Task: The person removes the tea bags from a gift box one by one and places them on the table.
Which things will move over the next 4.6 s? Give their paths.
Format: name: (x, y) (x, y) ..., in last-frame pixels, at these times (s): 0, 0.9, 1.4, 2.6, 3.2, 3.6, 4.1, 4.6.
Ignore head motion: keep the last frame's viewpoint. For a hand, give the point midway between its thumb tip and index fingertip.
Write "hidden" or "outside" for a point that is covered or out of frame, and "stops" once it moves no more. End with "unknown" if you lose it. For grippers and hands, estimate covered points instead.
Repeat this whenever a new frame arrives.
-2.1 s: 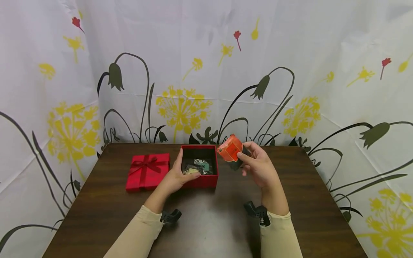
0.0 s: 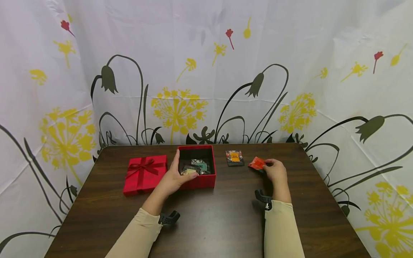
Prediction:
red-orange and black tea bag: (259, 165) (260, 157) stops
right hand: (255, 162) (246, 160) (245, 161) (244, 160) (252, 154) (248, 145) (229, 144) (209, 144)

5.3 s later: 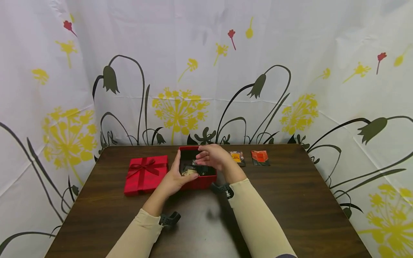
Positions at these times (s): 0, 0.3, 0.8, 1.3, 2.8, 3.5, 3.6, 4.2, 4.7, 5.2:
pale yellow and black tea bag: (190, 171) (190, 171) (190, 171) (190, 171) (190, 166) (192, 162) (192, 161) (200, 148) (222, 151) (244, 150)
right hand: (190, 149) (186, 150) (185, 153) (183, 158) (183, 161) (185, 154) (186, 154) (195, 148) (215, 151) (237, 150)

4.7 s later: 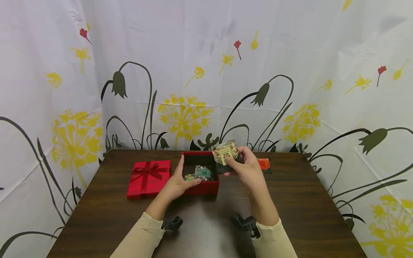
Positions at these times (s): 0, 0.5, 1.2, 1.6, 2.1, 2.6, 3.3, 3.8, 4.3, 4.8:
pale yellow and black tea bag: (226, 156) (249, 155) (287, 153) (297, 150) (300, 154) (290, 166) (288, 173) (288, 169) (290, 166) (290, 165)
right hand: (219, 156) (242, 155) (281, 151) (299, 148) (295, 156) (283, 166) (281, 176) (274, 172) (272, 169) (271, 170)

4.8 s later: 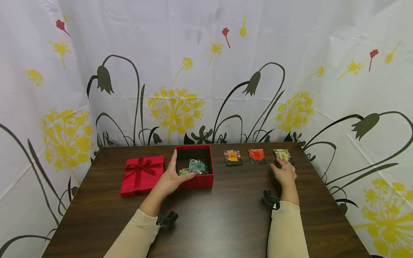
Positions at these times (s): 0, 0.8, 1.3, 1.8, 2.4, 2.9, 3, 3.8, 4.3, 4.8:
teal and black tea bag: (198, 166) (198, 166) (198, 166) (198, 166) (198, 166) (198, 166) (198, 166) (198, 166) (195, 167) (189, 170)
right hand: (265, 161) (266, 160) (270, 153) (269, 143) (227, 143) (189, 153) (187, 152) (186, 151) (180, 153) (177, 159)

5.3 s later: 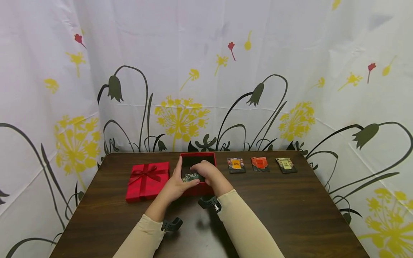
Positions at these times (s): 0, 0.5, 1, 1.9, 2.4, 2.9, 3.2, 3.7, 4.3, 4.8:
teal and black tea bag: (192, 177) (189, 178) (188, 176) (190, 168) (191, 165) (194, 160) (200, 163) (219, 170) (238, 179) (240, 184)
right hand: (186, 166) (183, 172) (183, 174) (184, 163) (189, 157) (191, 155) (197, 159) (215, 165) (234, 172) (235, 180)

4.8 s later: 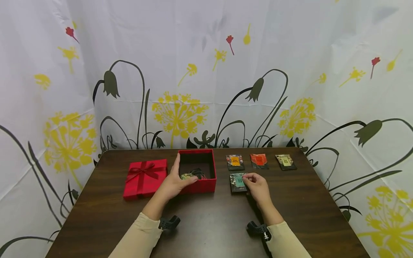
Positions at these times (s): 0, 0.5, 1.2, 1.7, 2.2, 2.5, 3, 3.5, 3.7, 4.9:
right hand: (234, 177) (232, 179) (231, 179) (231, 179) (234, 176) (240, 173) (244, 165) (228, 159) (216, 156) (193, 156)

